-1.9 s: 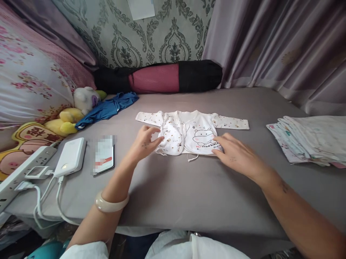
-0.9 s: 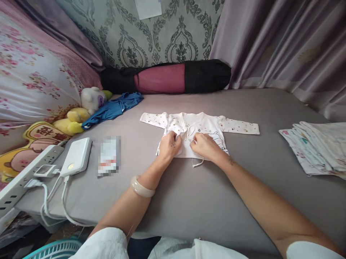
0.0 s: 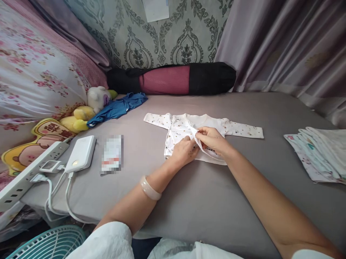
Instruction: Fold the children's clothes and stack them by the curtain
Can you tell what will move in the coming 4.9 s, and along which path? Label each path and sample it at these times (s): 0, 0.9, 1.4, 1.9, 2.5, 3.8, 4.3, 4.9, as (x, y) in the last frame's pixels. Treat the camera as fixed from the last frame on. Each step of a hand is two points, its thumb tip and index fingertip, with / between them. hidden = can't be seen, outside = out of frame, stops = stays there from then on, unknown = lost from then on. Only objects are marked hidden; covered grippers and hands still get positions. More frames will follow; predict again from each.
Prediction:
left hand: (198, 146)/(197, 146) (191, 144)/(193, 144) (183, 143)/(185, 139) (188, 143)/(184, 133) (190, 145)/(188, 135) (190, 138)/(186, 142) (186, 144)/(186, 147) (189, 145)/(186, 149)
right hand: (196, 137)/(193, 133) (203, 135)/(202, 137) (189, 127)/(191, 126) (192, 124)/(192, 123) (188, 116)/(183, 114) (202, 119)/(199, 117) (204, 127)/(199, 122) (204, 124)/(198, 123)

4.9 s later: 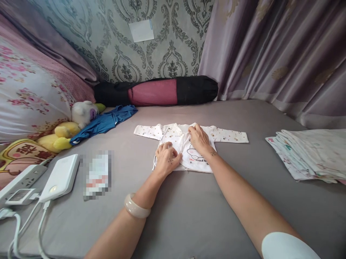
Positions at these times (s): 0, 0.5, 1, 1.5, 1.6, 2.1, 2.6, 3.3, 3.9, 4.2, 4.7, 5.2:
left hand: (180, 155)/(177, 159) (181, 153)/(177, 159) (178, 154)/(176, 157) (152, 147)/(151, 153) (155, 150)/(153, 156) (164, 160)/(154, 163) (157, 146)/(151, 153) (197, 155)/(189, 151) (192, 154)/(189, 144) (193, 155)/(189, 145) (192, 153)/(186, 142) (192, 151)/(183, 140)
right hand: (193, 133)/(188, 132) (187, 137)/(187, 130) (187, 165)/(185, 153) (218, 154)/(215, 154) (221, 156)/(217, 156) (212, 164)/(218, 172) (217, 157)/(220, 162) (199, 162)/(197, 150) (189, 142)/(189, 135) (191, 131)/(192, 126) (196, 124)/(193, 124) (183, 124)/(182, 126)

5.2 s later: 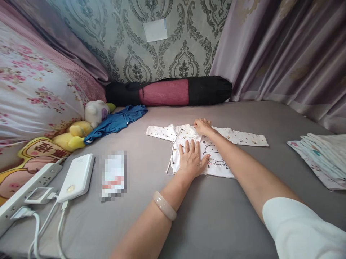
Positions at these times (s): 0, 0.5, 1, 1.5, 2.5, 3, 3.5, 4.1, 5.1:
left hand: (209, 154)/(197, 142) (207, 153)/(195, 142) (206, 152)/(193, 141) (205, 153)/(194, 142) (211, 158)/(205, 145) (214, 148)/(204, 149) (221, 138)/(221, 132) (225, 140)/(223, 133) (228, 142)/(224, 133)
right hand: (196, 126)/(194, 127) (190, 124)/(187, 125) (183, 128)/(180, 126) (183, 125)/(182, 123) (214, 138)/(216, 130) (228, 135)/(230, 130) (227, 137)/(229, 132) (245, 131)/(243, 130) unknown

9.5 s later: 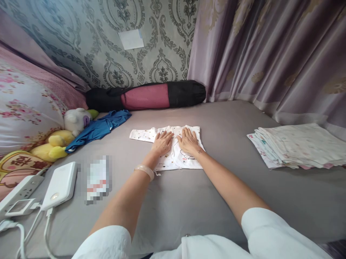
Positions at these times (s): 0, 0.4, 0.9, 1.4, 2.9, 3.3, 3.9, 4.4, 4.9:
left hand: (171, 140)/(174, 134) (171, 140)/(174, 134) (170, 137)/(169, 133) (169, 137)/(168, 133) (157, 139)/(155, 132) (152, 137)/(153, 135) (133, 134)/(129, 134) (136, 133)/(132, 134) (133, 134)/(130, 131)
right hand: (178, 136)/(183, 130) (190, 134)/(196, 129) (184, 131)/(190, 125) (184, 131)/(189, 126) (165, 134)/(166, 128) (164, 134)/(165, 128) (161, 135)/(161, 131) (159, 135)/(161, 130) (158, 136)/(159, 129)

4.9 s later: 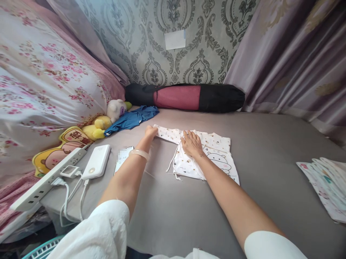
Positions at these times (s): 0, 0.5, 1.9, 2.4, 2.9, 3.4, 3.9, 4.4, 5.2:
left hand: (158, 131)/(156, 128) (159, 121)/(157, 120) unknown
right hand: (182, 138)/(184, 131) (182, 138)/(183, 132) (204, 147)/(207, 140) (204, 147)/(207, 142) (211, 143)/(210, 136) (199, 143)/(198, 136) (202, 141)/(204, 135) (201, 143)/(200, 137) (202, 165)/(200, 154)

